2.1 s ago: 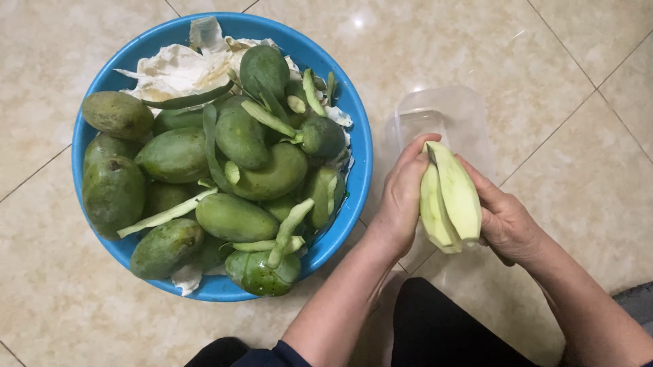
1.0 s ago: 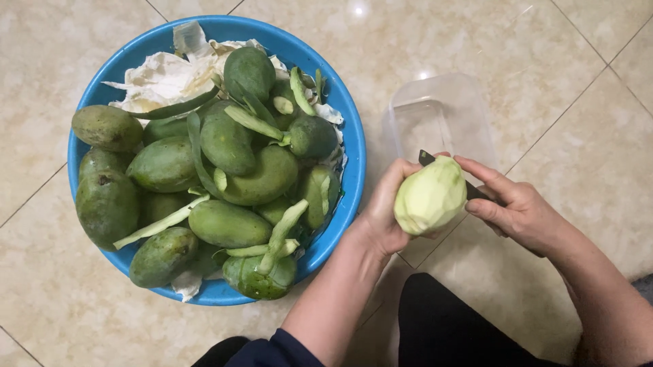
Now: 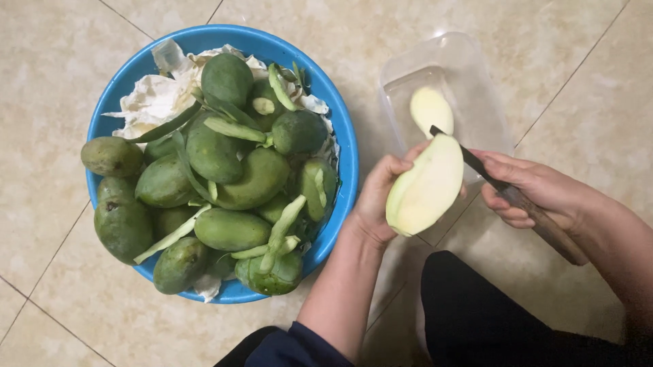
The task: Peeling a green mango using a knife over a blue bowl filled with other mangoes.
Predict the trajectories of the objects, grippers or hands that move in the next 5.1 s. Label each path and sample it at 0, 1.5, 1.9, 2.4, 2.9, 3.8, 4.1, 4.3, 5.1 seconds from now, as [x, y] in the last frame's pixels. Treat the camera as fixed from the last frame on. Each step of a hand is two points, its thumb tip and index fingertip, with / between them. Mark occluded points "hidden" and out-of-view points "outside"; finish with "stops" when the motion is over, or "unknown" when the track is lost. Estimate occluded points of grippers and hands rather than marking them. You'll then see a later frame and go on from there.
peeled green mango: [424, 186] [393, 150] [406, 155] [398, 154] [410, 161] [421, 164] [408, 151] [411, 147] [413, 161]
dark-bladed knife: [505, 192] [445, 196] [447, 182] [453, 177] [465, 165] [472, 150] [488, 179] [520, 192] [449, 218]
left hand: [405, 168]/[442, 140] [369, 134]/[381, 106] [382, 138]/[389, 108] [374, 132]/[387, 108] [391, 134]/[416, 125] [402, 148]/[414, 123] [387, 138]/[382, 103] [398, 137]/[383, 102] [394, 121]/[424, 132]
right hand: [488, 161]/[458, 157] [437, 213]/[427, 160] [434, 198]/[425, 150] [446, 190]/[439, 140] [459, 175]/[452, 128] [472, 163]/[464, 142] [486, 195]/[481, 159] [533, 181]/[476, 157] [446, 243]/[433, 182]

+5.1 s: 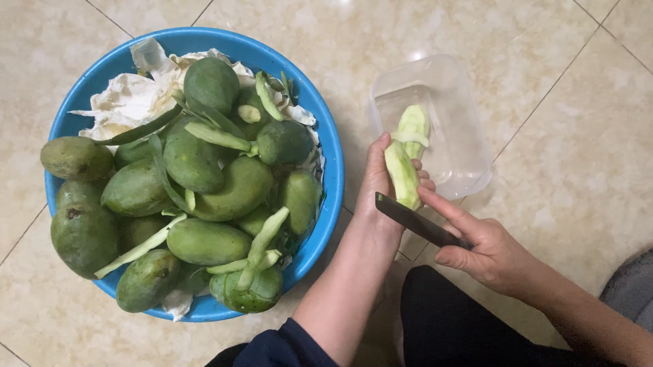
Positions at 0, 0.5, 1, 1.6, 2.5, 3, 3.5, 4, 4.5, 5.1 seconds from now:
peeled green mango: [402, 175] [403, 183] [425, 192] [426, 204] [443, 204] [442, 206] [453, 208] [435, 204] [430, 195] [434, 193]
dark-bladed knife: [437, 233] [428, 226] [440, 222] [433, 223] [467, 224] [469, 216] [474, 219] [467, 205] [468, 190] [468, 183]
left hand: [384, 135]/[412, 147] [380, 147]/[400, 151] [381, 144]/[398, 137] [404, 165]/[429, 160] [445, 197]/[445, 146] [442, 191]/[456, 153] [462, 201]/[457, 150] [440, 192]/[443, 155] [435, 181]/[449, 169] [438, 184]/[446, 164]
right hand: [434, 258]/[421, 196] [424, 241]/[417, 181] [440, 244]/[436, 167] [440, 245]/[431, 172] [450, 244]/[448, 167] [449, 231]/[453, 163] [453, 221]/[454, 161] [451, 215]/[447, 157] [451, 211]/[453, 154] [455, 198]/[451, 147]

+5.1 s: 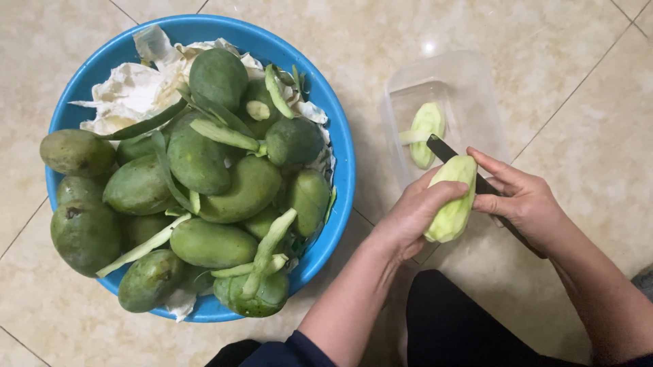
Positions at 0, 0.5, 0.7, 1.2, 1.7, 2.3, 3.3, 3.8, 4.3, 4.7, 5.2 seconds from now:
peeled green mango: [450, 199] [433, 186] [416, 179] [405, 160] [399, 150] [420, 163] [414, 187] [424, 198] [437, 182] [439, 176] [435, 175]
dark-bladed knife: [487, 190] [495, 142] [495, 134] [468, 241] [462, 238] [456, 221] [449, 219] [456, 213] [472, 188] [479, 185] [470, 175]
long mango slice: hidden [467, 164] [451, 159] [451, 159] [451, 159] [451, 159] [451, 159] [451, 159] hidden hidden hidden
left hand: [457, 190]/[465, 169] [443, 171]/[436, 150] [401, 164]/[418, 150] [383, 141]/[395, 109] [369, 124]/[387, 101] [396, 135]/[410, 110] [393, 145]/[412, 131] [408, 151]/[436, 142] [397, 161]/[424, 154] [425, 173]/[429, 149] [419, 172]/[424, 149]
right hand: [472, 205]/[470, 151] [489, 155]/[483, 127] [488, 155]/[501, 95] [472, 269]/[465, 189] [458, 261]/[458, 195] [452, 240]/[449, 179] [436, 236]/[431, 177] [445, 230]/[440, 169] [462, 203]/[472, 146] [475, 204]/[466, 135] [469, 199]/[458, 137]

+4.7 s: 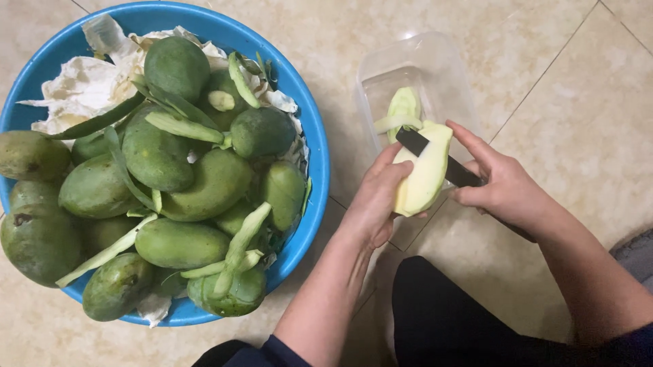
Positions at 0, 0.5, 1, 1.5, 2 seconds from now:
peeled green mango: [421, 169] [417, 169] [412, 169] [405, 169] [416, 166]
dark-bladed knife: [462, 176] [453, 167] [447, 168] [442, 165] [479, 171]
left hand: [406, 167]/[410, 142] [400, 166]/[405, 143] [409, 166]/[400, 146] [402, 162]/[394, 144] [421, 170]/[404, 143]
right hand: [458, 196]/[447, 126] [453, 191]/[438, 129] [443, 193]/[433, 131] [437, 190]/[433, 138] [456, 157]/[469, 107]

